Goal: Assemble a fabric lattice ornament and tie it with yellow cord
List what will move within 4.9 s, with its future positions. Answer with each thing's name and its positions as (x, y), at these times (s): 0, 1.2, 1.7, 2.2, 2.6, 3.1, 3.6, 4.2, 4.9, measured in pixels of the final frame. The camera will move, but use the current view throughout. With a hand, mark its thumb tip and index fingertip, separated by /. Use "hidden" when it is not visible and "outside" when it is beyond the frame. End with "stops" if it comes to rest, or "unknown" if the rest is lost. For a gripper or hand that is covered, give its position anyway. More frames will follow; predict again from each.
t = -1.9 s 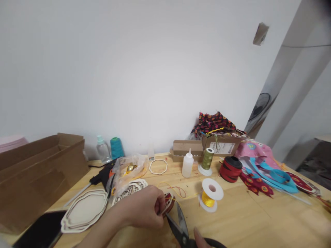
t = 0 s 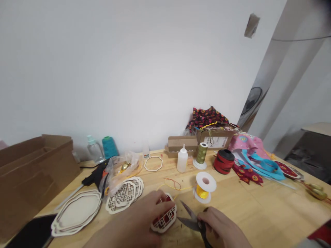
red fabric wooden lattice ornament: (164, 214) (156, 205) (157, 208) (160, 211) (160, 209) (159, 208) (159, 208) (161, 209) (161, 212)
left hand: (158, 236)/(177, 205) (156, 219)/(169, 196) (152, 219)/(169, 195) (156, 223)/(172, 199) (152, 222)/(171, 197) (150, 221)/(170, 196) (150, 220)/(169, 195) (156, 220)/(172, 197) (154, 224)/(172, 200)

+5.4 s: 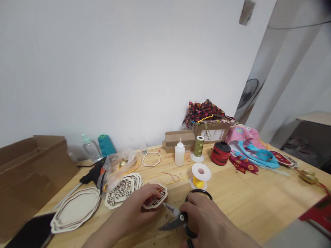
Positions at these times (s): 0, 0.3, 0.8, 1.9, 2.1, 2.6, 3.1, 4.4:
red fabric wooden lattice ornament: (156, 197) (156, 198) (152, 192) (151, 188) (151, 189) (151, 198) (147, 195) (152, 198)
black-handled scissors: (183, 218) (181, 220) (177, 213) (169, 216) (170, 215) (177, 202) (176, 201) (179, 203)
left hand: (158, 207)/(163, 202) (157, 210)/(163, 204) (156, 201)/(161, 194) (144, 201)/(148, 206) (145, 200)/(148, 202) (148, 208)/(152, 206) (143, 206)/(147, 203) (147, 211)/(152, 210)
right hand: outside/(182, 220) outside/(182, 220) (179, 241)/(176, 213) (170, 241)/(172, 217) (172, 237)/(172, 213) (172, 222)/(178, 208) (172, 220)/(176, 202) (177, 217)/(178, 204)

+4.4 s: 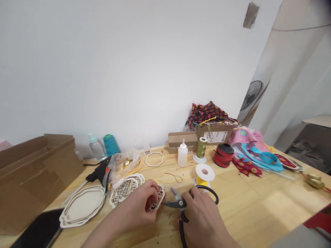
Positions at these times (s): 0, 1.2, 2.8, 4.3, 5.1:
red fabric wooden lattice ornament: (156, 198) (155, 188) (155, 197) (155, 185) (157, 182)
black-handled scissors: (182, 203) (209, 205) hidden (193, 189) (193, 189)
left hand: (151, 210)/(155, 209) (147, 203)/(150, 201) (145, 216)/(155, 208) (159, 196)/(153, 167) (159, 185)/(154, 169)
right hand: (180, 217)/(181, 204) (215, 219)/(204, 199) unknown

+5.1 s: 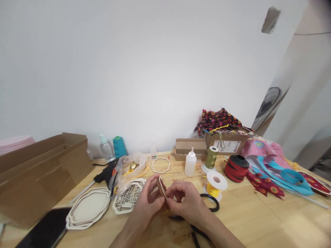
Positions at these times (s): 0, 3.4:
left hand: (166, 195)/(160, 177) (157, 187)/(153, 179)

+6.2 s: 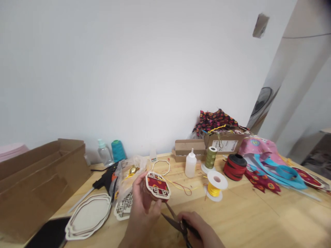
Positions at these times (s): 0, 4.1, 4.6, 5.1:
red fabric wooden lattice ornament: (158, 186) (153, 186) (153, 188) (164, 196)
black-handled scissors: (184, 229) (206, 217) stops
short yellow-orange cord loop: (182, 188) (182, 188) (198, 184) (187, 186)
left hand: (162, 195)/(147, 174) (148, 185)/(146, 172) (152, 188)/(148, 174) (160, 195)/(159, 181)
right hand: outside/(175, 223) (221, 233)/(205, 218) (204, 190)/(201, 196) (195, 189)/(192, 193)

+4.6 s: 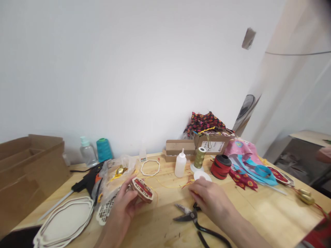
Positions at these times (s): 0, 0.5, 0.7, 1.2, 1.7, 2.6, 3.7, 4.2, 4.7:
red fabric wooden lattice ornament: (142, 189) (152, 197) (150, 195) (154, 200) (152, 196) (149, 192) (147, 189) (150, 190) (150, 190)
short yellow-orange cord loop: (187, 184) (177, 186) (176, 188) (171, 198) hidden hidden hidden hidden hidden
left hand: (141, 189)/(137, 175) (148, 197)/(148, 182) (143, 193)/(148, 183) (141, 198)/(151, 179) (149, 204)/(148, 178) (153, 197)/(145, 182) (154, 194)/(141, 178) (149, 189)/(143, 180) (155, 195)/(146, 184)
right hand: (193, 190)/(190, 196) (184, 189)/(181, 193) (183, 187)/(179, 190) (170, 188)/(174, 193) (161, 209)/(156, 205) (160, 202)/(154, 192) (160, 200)/(152, 192) (166, 190)/(167, 182) (161, 197)/(155, 193)

